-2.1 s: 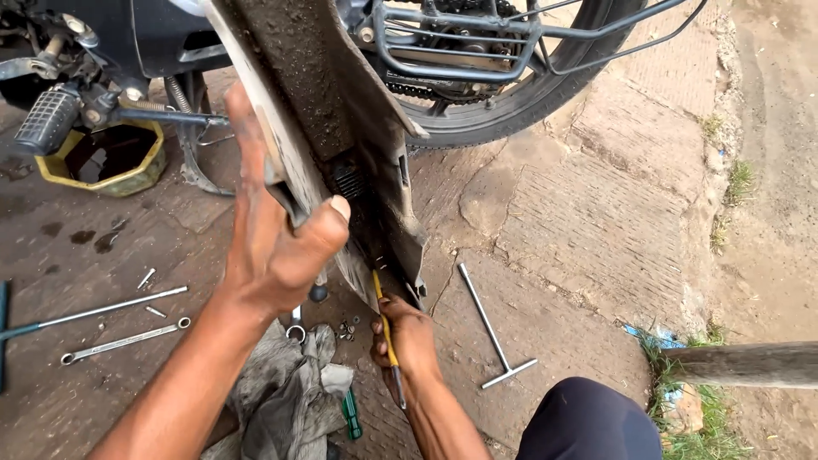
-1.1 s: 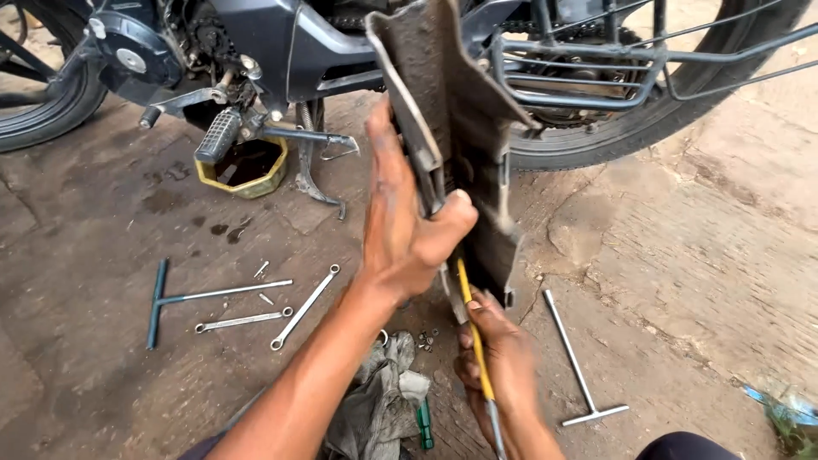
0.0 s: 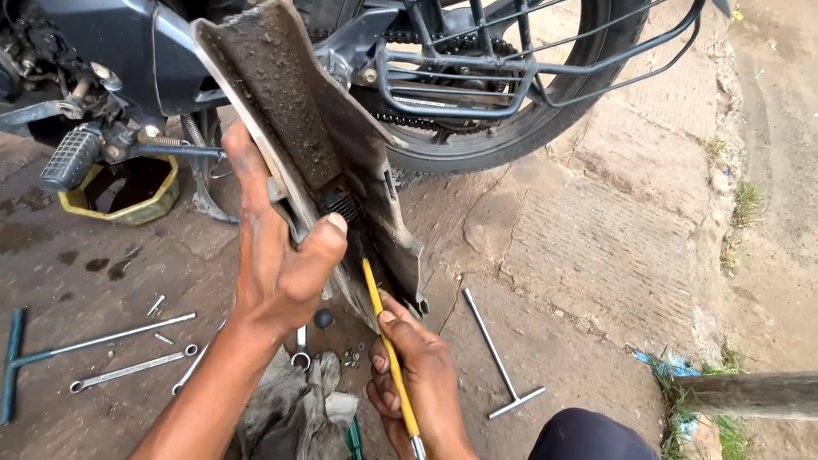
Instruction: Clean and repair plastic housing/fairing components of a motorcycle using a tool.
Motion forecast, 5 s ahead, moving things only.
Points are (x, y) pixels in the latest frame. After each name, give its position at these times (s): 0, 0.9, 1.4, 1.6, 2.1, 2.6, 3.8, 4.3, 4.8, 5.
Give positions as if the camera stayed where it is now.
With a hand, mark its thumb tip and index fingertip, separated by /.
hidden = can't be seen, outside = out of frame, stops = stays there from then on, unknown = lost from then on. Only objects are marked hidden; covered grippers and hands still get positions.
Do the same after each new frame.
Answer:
long yellow screwdriver: (389, 342) (384, 362) (364, 345) (389, 331) (406, 349) (404, 344) (393, 356) stops
left hand: (340, 235)/(277, 117) (339, 240)/(266, 116) (323, 229)/(257, 114) (339, 227)/(262, 109) (343, 239)/(278, 108) (344, 242)/(272, 129) (327, 264)/(231, 147) (325, 248)/(228, 149) (323, 242)/(228, 140) (321, 243)/(226, 152)
right hand: (387, 323)/(374, 305) (383, 324)/(369, 305) (375, 330)/(362, 309) (384, 320)/(373, 297) (403, 317)/(393, 303) (403, 319)/(396, 319) (391, 330)/(379, 329) (395, 324)/(386, 327) (391, 329)/(387, 321) (389, 327)/(387, 319)

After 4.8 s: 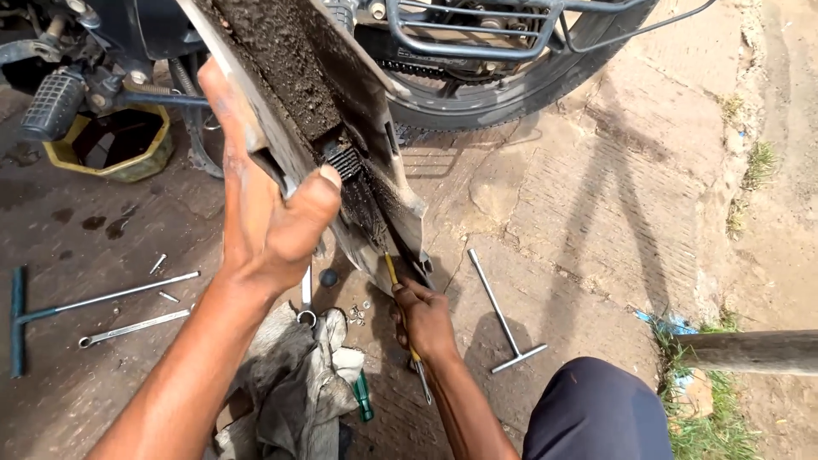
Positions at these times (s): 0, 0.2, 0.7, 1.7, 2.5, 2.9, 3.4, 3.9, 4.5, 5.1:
dirty plastic chain cover: (343, 156) (343, 154) (342, 151) (340, 153) (348, 149) (331, 160) (325, 168) (338, 167) (321, 166) (336, 157)
long yellow screwdriver: (405, 319) (403, 317) (401, 315) (392, 314) (397, 311) (411, 310) (409, 319) (413, 328) (418, 342) (434, 341)
left hand: (330, 192)/(215, 71) (327, 194)/(213, 85) (329, 185)/(213, 52) (334, 179)/(219, 47) (329, 186)/(231, 63) (322, 177)/(232, 49) (310, 201)/(201, 62) (324, 231)/(212, 94) (296, 194)/(275, 141) (329, 181)/(238, 50)
right hand: (395, 291)/(390, 284) (393, 289)/(389, 281) (391, 289)/(384, 282) (390, 279)/(376, 280) (393, 276)/(380, 270) (405, 280)/(392, 269) (401, 292)/(390, 292) (408, 304)/(399, 307) (419, 337)/(417, 333) (437, 337)/(431, 333)

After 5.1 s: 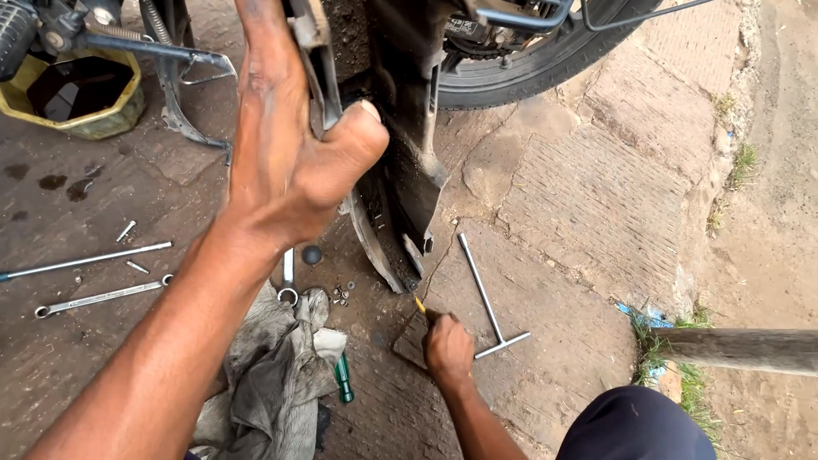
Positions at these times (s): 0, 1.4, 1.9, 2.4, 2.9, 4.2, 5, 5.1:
dirty plastic chain cover: (390, 109) (415, 96) (422, 80) (429, 79) (437, 95) (405, 108) (403, 109) (411, 108)
long yellow screwdriver: (435, 325) (433, 289) (424, 279) (403, 286) (400, 292) (408, 299) stops
left hand: (380, 136)/outside (420, 138)/outside (411, 126)/outside (415, 133)/outside (412, 139)/outside (400, 156)/(328, 1) (401, 160)/outside (390, 163)/(281, 4)
right hand: (439, 320)/(432, 316) (433, 280)/(432, 282) (430, 274)/(426, 276) (403, 280)/(402, 273) (403, 263)/(392, 262) (408, 276)/(400, 271) stops

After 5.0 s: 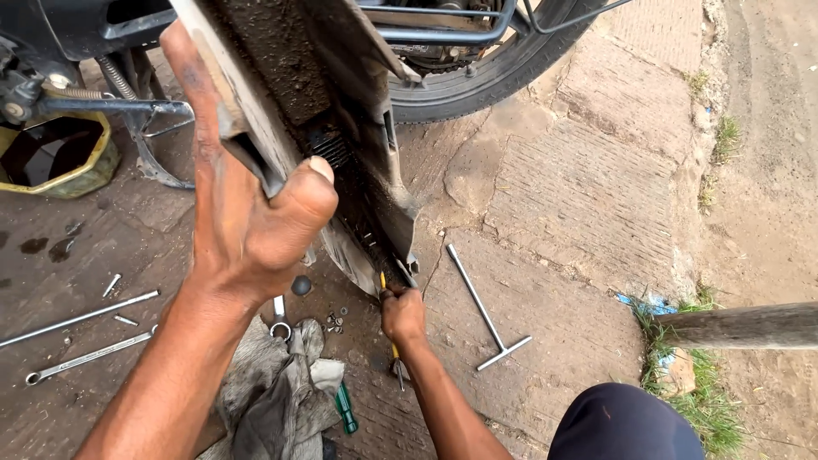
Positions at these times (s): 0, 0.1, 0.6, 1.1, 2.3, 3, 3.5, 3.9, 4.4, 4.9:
dirty plastic chain cover: (330, 144) (340, 141) (340, 137) (336, 140) (352, 134) (342, 145) (333, 154) (342, 146) (358, 130) (364, 122)
long yellow screwdriver: (390, 322) (390, 319) (388, 317) (413, 322) (395, 305) (392, 314) (381, 328) (386, 325) (403, 322) (398, 322)
left hand: (328, 201)/(198, 39) (322, 202)/(184, 53) (319, 193)/(187, 65) (325, 190)/(215, 51) (339, 184)/(244, 41) (329, 189)/(228, 46) (320, 186)/(215, 45) (324, 176)/(241, 44) (362, 157)/(255, 6) (367, 163)/outside
right hand: (387, 292)/(383, 290) (390, 290)/(387, 288) (385, 284)/(387, 277) (413, 301)/(406, 285) (392, 297)/(394, 275) (388, 296)/(385, 294) (374, 281)/(365, 288) (380, 281)/(369, 284) (394, 276)/(389, 275) (388, 273)/(384, 267)

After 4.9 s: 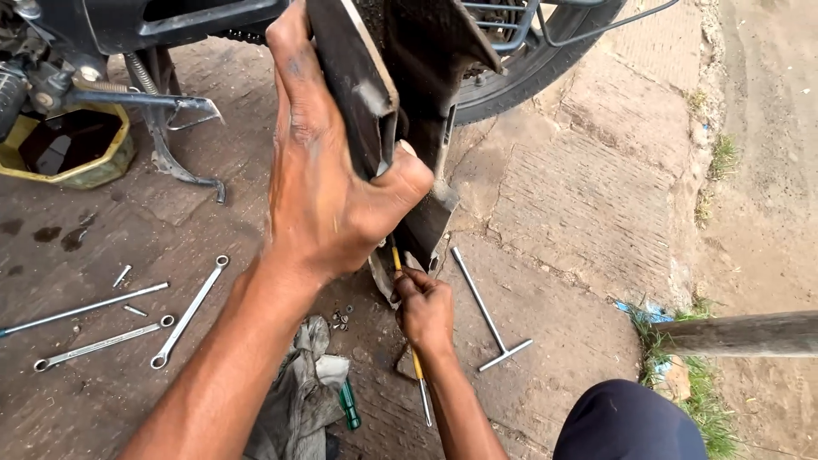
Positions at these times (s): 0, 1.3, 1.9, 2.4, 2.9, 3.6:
dirty plastic chain cover: (409, 128) (409, 134) (388, 137) (389, 137) (386, 135) (378, 140)
left hand: (406, 165)/(317, 15) (411, 188)/(306, 17) (396, 182)/(321, 36) (406, 173)/(318, 33) (398, 172)/(297, 32) (393, 176)/(303, 31)
right hand: (401, 275)/(396, 268) (411, 309)/(405, 300) (409, 303)/(405, 298) (403, 297)/(401, 287) (414, 299)/(409, 290) (423, 305)/(420, 307)

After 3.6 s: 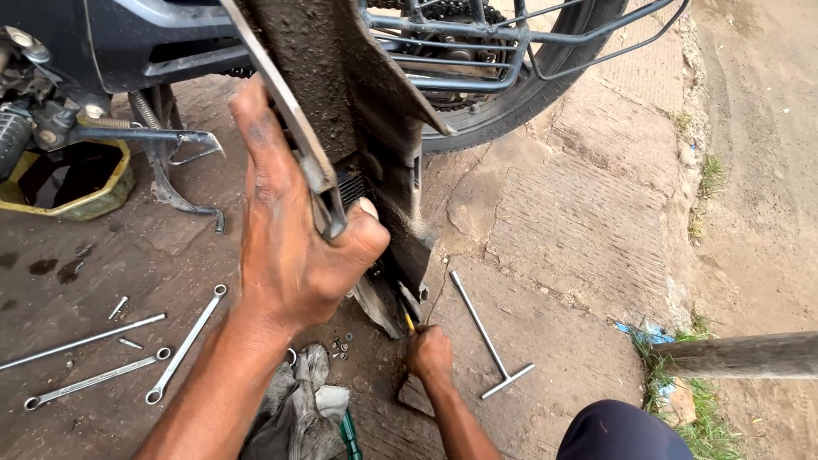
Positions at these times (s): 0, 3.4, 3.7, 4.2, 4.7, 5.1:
dirty plastic chain cover: (360, 183) (543, 199) (454, 194) (402, 211) (363, 252) (363, 271)
long yellow screwdriver: (418, 348) (487, 435) (402, 393) (420, 389) (398, 412) (424, 419)
left hand: (374, 218)/(285, 79) (530, 237)/(504, 159) (462, 237)/(402, 95) (397, 204)/(354, 105) (400, 206)/(374, 134) (387, 190)/(383, 198)
right hand: (416, 328)/(414, 331) (473, 438)/(470, 422) (403, 389)/(402, 370) (427, 396)/(417, 370) (401, 412)/(397, 401) (419, 409)/(419, 414)

